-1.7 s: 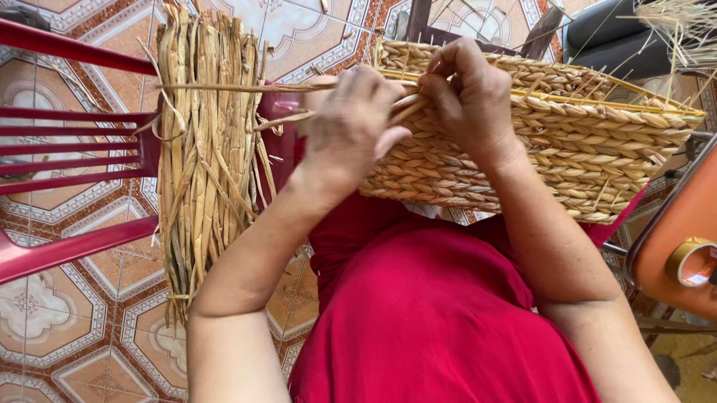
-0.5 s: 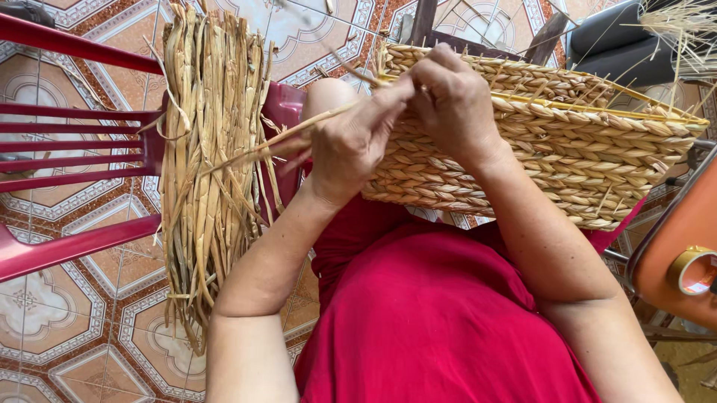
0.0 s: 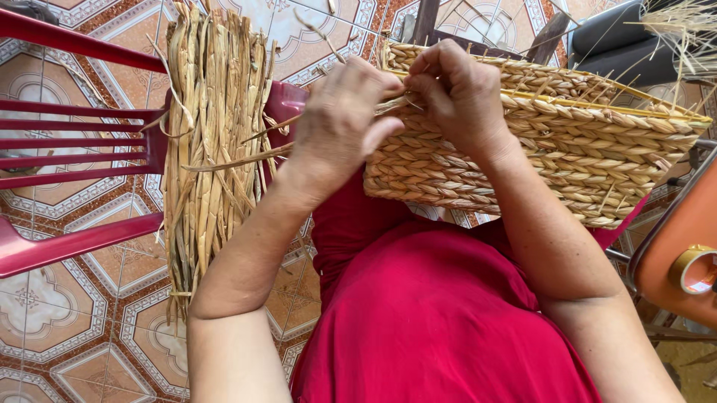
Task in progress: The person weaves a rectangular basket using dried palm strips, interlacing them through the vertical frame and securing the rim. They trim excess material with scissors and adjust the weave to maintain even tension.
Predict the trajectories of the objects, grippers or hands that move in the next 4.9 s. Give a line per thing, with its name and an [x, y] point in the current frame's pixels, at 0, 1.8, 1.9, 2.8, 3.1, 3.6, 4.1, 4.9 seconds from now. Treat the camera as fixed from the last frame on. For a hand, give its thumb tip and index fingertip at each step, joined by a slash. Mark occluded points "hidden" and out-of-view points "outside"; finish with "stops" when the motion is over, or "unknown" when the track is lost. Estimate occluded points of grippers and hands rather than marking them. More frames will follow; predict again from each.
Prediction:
rectangular woven basket: [536, 134] [506, 143] [510, 142] [514, 131] [516, 134] [516, 134] [516, 134] [534, 135]
black-handled metal scissors: hidden hidden hidden [461, 116] [471, 130] hidden hidden outside
dried palm weaving strip: [241, 162] [350, 56] [350, 56] [350, 56] [350, 56] [350, 56] [350, 56] [275, 112]
left hand: [388, 119]/[379, 80] [331, 116]/[327, 104] [339, 104]/[333, 93] [393, 105]/[385, 104] [311, 75]/[308, 77] [188, 101]/[186, 92] [378, 80]/[376, 31] [402, 105]/[383, 91]

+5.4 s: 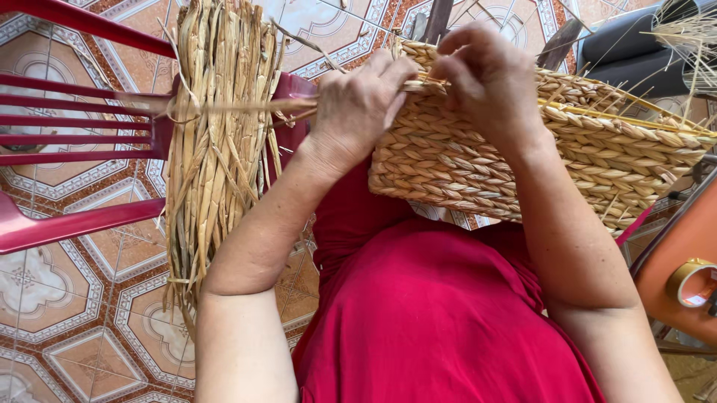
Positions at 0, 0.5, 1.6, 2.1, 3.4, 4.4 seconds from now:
rectangular woven basket: [538, 143] [528, 147] [491, 146] [484, 143] [500, 148] [513, 142]
dried palm weaving strip: [258, 106] [319, 24] [250, 137] [281, 158] [341, 84] [372, 80]
left hand: [407, 93]/[403, 78] [387, 96]/[368, 73] [365, 82]/[364, 71] [361, 80]/[358, 71] [370, 81]/[367, 69] [373, 84]/[375, 75]
right hand: [440, 59]/[443, 54] [399, 72]/[406, 59] [379, 27]/[370, 26] [359, 71]/[351, 77] [393, 67]/[380, 72] [422, 63]/[410, 56]

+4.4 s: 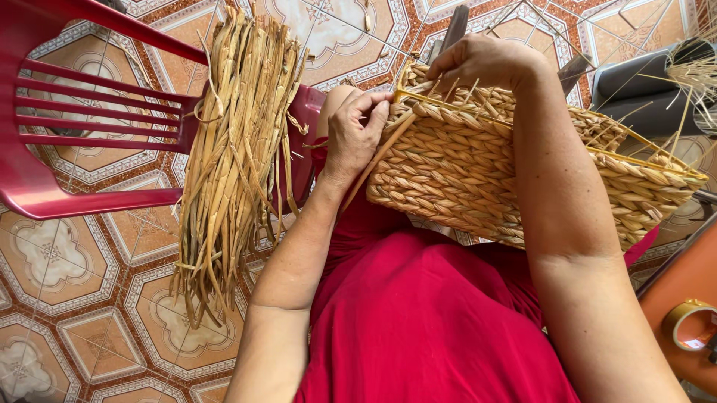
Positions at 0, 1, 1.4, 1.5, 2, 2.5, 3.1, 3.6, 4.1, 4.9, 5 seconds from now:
rectangular woven basket: [515, 168] [510, 170] [513, 163] [513, 163] [533, 166] [530, 167] [530, 167] [530, 174] [474, 202] [476, 215] [464, 185]
dried palm weaving strip: [387, 98] [309, 90] [265, 78] [311, 57] [316, 65] [316, 90] [286, 85] [366, 90] [486, 127] [462, 205] [470, 214]
twisted dried palm strip: [375, 159] [375, 159] [375, 159] [375, 159] [375, 159] [355, 179] hidden hidden [479, 385] stops
left hand: [386, 103]/[389, 94] [220, 98]/[237, 92] [167, 86]/[134, 73] [240, 80]/[192, 49] [389, 99]/[385, 81] [404, 131]/[379, 116] [393, 92]/[392, 91] [378, 72]/[385, 70] [327, 29]/[359, 15] [384, 171]/[379, 133] [407, 212]/[412, 198]
right hand: [435, 87]/[425, 79] [421, 96]/[414, 91] [440, 10]/[435, 13] outside [424, 93]/[418, 58] [426, 92]/[415, 58] [418, 98]/[411, 73] [398, 83]/[412, 84] [714, 231]/outside [572, 251]/[586, 255] [577, 249]/[590, 253]

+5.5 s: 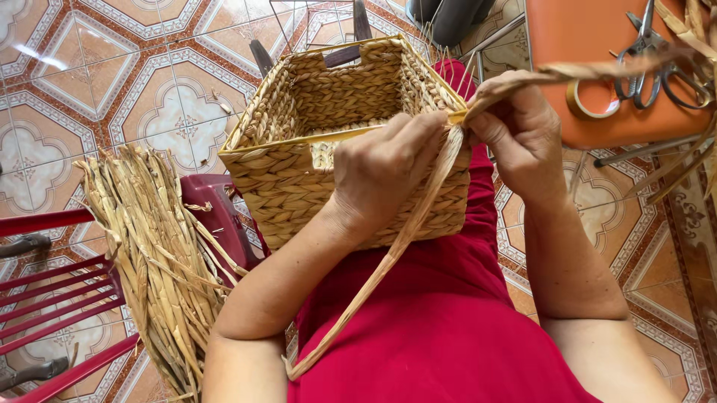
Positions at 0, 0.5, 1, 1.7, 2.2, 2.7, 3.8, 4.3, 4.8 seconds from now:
dried palm weaving strip: [571, 72] [340, 159] [384, 147] [410, 141] [443, 61] [255, 138] [354, 119] [419, 148] [449, 167]
twisted dried palm strip: [392, 255] [392, 255] [392, 255] [385, 162] [419, 148] [389, 178] [427, 169] [410, 177] [393, 185]
left hand: [446, 137]/[440, 121] [401, 154]/[388, 116] [378, 157]/[373, 150] [393, 165]/[392, 160] [429, 122]/[431, 112] [368, 156]/[362, 142] [418, 186]/[408, 176] [418, 155]/[412, 119] [417, 149]/[423, 129]
right hand: [472, 117]/[477, 103] [440, 131]/[444, 117] [450, 118]/[461, 119] [442, 156]/[433, 123] [449, 117]/[452, 105] [432, 128]/[429, 119] [429, 125]/[431, 119] [441, 153]/[436, 133] [436, 112]/[410, 118]

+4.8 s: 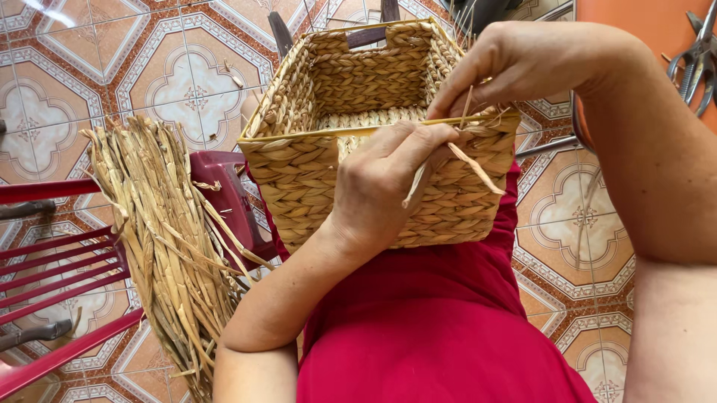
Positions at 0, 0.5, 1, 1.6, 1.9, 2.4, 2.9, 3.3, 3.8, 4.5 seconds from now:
dried palm weaving strip: [470, 166] [448, 178] [453, 125] [297, 106] [308, 80] [428, 135] [521, 125] [534, 124] [538, 140] [472, 175]
twisted dried palm strip: [414, 185] [426, 179] [421, 179] [415, 179] [415, 179] [415, 179] [415, 179] [421, 157] [258, 195] [313, 182]
left hand: [442, 147]/[453, 127] [449, 151]/[456, 134] [439, 151]/[438, 126] [388, 141]/[395, 119] [383, 117]/[393, 108] [401, 141]/[391, 138] [424, 150]/[396, 127] [429, 164]/[411, 146] [402, 141]/[402, 134] [412, 168]/[427, 133]
right hand: [463, 106]/[434, 110] [448, 127]/[431, 133] [433, 112]/[432, 113] [330, 122]/[334, 111] [325, 100]/[316, 90] [453, 113]/[444, 97] [449, 129]/[453, 113] [462, 122]/[467, 115] [458, 141]/[463, 125] [548, 83]/[516, 77]

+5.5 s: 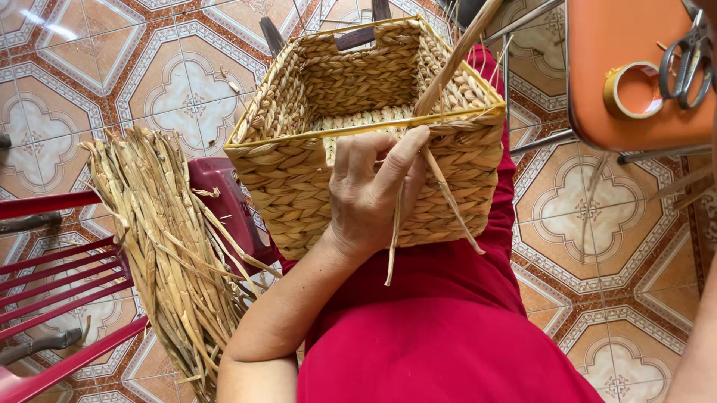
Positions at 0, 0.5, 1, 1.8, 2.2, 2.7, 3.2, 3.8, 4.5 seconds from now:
dried palm weaving strip: [450, 201] [458, 214] [443, 233] [426, 220] [411, 208] [392, 211] [437, 201] [493, 189] [527, 126]
twisted dried palm strip: [394, 235] [442, 236] [429, 249] [407, 243] [397, 258] [392, 255] [382, 213] [481, 201] [533, 139]
long thick dried palm strip: [457, 58] [403, 66] [398, 86] [402, 74] [402, 82] [402, 102] [458, 75] [498, 253] [498, 270]
left hand: [418, 150]/[420, 127] [430, 157]/[431, 135] [430, 169]/[435, 152] [445, 151]/[432, 135] [441, 151]/[426, 134] [436, 159]/[418, 146] [422, 147]/[408, 138] [425, 158]/[445, 128] [450, 139]/[455, 114]
right hand: [501, 29]/[483, 22] [451, 76]/[430, 83] [439, 123]/[426, 126] [450, 108]/[422, 92] [440, 103]/[419, 95] [437, 151]/[432, 123] outside [527, 279]/[506, 272] [466, 157]/[467, 153]

